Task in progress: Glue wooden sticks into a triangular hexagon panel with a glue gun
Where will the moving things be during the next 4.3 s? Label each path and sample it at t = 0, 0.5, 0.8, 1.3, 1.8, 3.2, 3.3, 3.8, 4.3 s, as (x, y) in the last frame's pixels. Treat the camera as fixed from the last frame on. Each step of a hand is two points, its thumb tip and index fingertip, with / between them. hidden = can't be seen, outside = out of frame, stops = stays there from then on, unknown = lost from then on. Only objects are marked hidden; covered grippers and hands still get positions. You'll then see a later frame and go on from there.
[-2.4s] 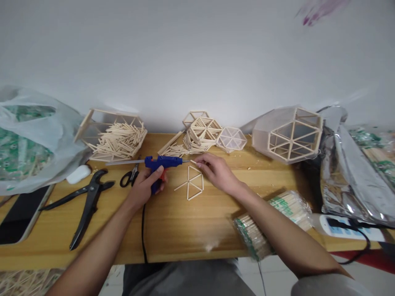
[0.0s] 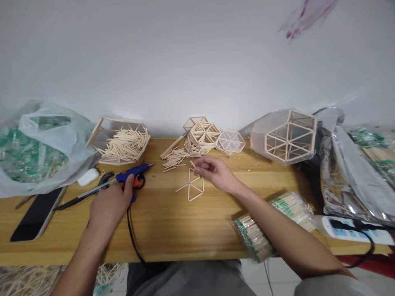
short wooden stick: (194, 166) (189, 170) (187, 175) (178, 200) (182, 200) stops
left hand: (133, 177)/(127, 195) (171, 179)/(171, 177) (190, 178)/(189, 179) (173, 201)/(178, 200) (176, 200)/(180, 203) stops
right hand: (192, 169)/(193, 167) (192, 173)/(190, 167) (191, 179)/(191, 169) (192, 187)/(193, 186) (194, 198)/(194, 192) (190, 193)/(194, 192) stops

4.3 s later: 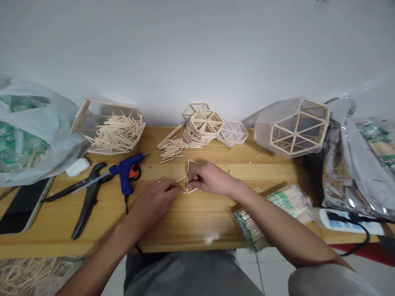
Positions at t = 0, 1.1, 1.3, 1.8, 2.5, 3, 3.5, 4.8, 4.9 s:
blue hot glue gun: (125, 169) (125, 169) (125, 169) (125, 169) (125, 168) (124, 175) (108, 177) (142, 179) (137, 180)
left hand: (170, 193)/(181, 194) (173, 192)/(181, 193) (173, 192)/(181, 193) (174, 192)/(181, 192) (134, 177)/(124, 191) (130, 190)/(125, 184) (123, 195)/(118, 186) (158, 189)/(158, 185) (153, 191)/(154, 187)
right hand: (189, 185)/(192, 184) (189, 185)/(192, 184) (189, 185)/(192, 184) (189, 185)/(192, 184) (189, 174)/(182, 175) (184, 180)/(178, 183) (181, 181)/(176, 184) (175, 191)/(175, 188) (175, 191)/(175, 188)

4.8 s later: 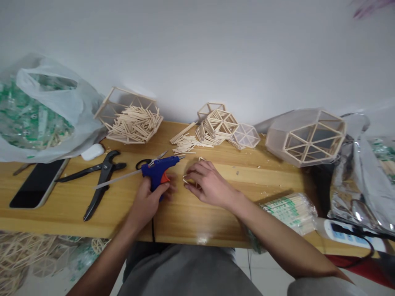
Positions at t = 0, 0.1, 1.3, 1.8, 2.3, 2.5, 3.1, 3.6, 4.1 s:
blue hot glue gun: (157, 169) (152, 170) (156, 180) (156, 179) (157, 179) (157, 179) (156, 179) (142, 165) (144, 163)
left hand: (171, 181)/(169, 178) (166, 182)/(165, 179) (163, 182)/(158, 197) (163, 181)/(157, 199) (163, 181)/(156, 199) (163, 181)/(156, 200) (163, 181)/(157, 198) (145, 164)/(143, 180) (146, 168)/(134, 175)
right hand: (185, 186)/(185, 183) (185, 185)/(185, 182) (185, 183)/(186, 179) (188, 178)/(186, 178) (187, 179)/(186, 177) (187, 179)/(186, 178) (191, 176)/(186, 178) (191, 176)/(186, 177) (203, 168)/(192, 168)

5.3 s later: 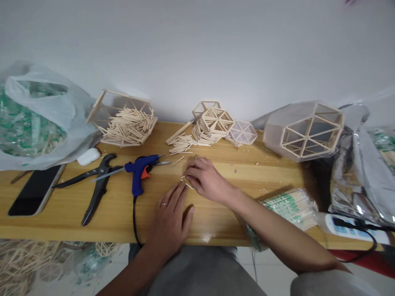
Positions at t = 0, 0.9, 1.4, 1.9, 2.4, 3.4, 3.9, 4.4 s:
blue hot glue gun: (139, 168) (139, 168) (139, 168) (139, 168) (139, 168) (128, 165) (134, 168) (148, 157)
short wooden stick: (178, 160) (178, 160) (178, 160) (178, 160) (178, 160) (178, 160) (180, 160) (190, 155)
left hand: (190, 207)/(190, 188) (190, 207)/(190, 188) (190, 207)/(192, 187) (190, 208)/(192, 186) (189, 208)/(192, 187) (134, 173)/(130, 181) (142, 180)/(144, 174) (154, 160)/(159, 171)
right hand: (187, 177)/(184, 178) (188, 176)/(184, 178) (194, 173)/(186, 175) (190, 176)/(185, 178) (190, 175)/(184, 176) (188, 163)/(182, 165) (182, 161)/(180, 163) (192, 156)/(189, 158)

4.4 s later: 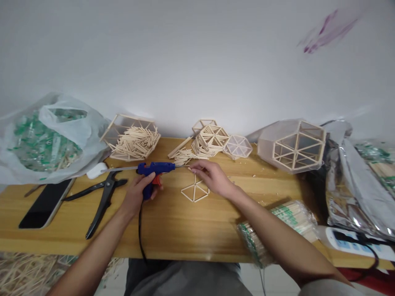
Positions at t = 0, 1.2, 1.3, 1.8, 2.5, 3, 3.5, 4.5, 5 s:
blue hot glue gun: (152, 171) (157, 174) (157, 173) (157, 174) (137, 177) (142, 176) stops
short wooden stick: (190, 169) (186, 171) (186, 171) (187, 171) (193, 172) (191, 173) (190, 173) (190, 179) (190, 179)
left hand: (157, 173)/(161, 184) (163, 176)/(162, 189) (163, 176)/(162, 189) (163, 175)/(163, 189) (137, 177)/(138, 195) (142, 178)/(133, 195) (190, 179)/(188, 175) (177, 178)/(188, 182) (179, 177)/(189, 182)
right hand: (192, 169)/(189, 171) (191, 172)/(187, 174) (191, 172)/(187, 174) (191, 171)/(188, 174) (190, 171)/(190, 171) (191, 175)/(190, 173) (190, 178)/(190, 175) (198, 173)/(198, 175) (199, 173)/(198, 176)

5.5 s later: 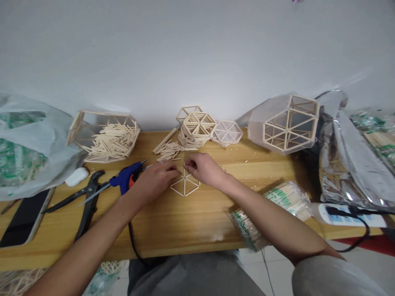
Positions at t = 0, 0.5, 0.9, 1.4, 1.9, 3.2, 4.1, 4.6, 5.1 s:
blue hot glue gun: (125, 176) (125, 176) (125, 176) (126, 179) (118, 181) (146, 166) (162, 191) stops
left hand: (172, 175)/(180, 179) (172, 175)/(180, 177) (125, 184)/(119, 198) (129, 190)/(122, 198) (126, 195)/(126, 187) (164, 174)/(161, 175) (167, 193)/(165, 192) stops

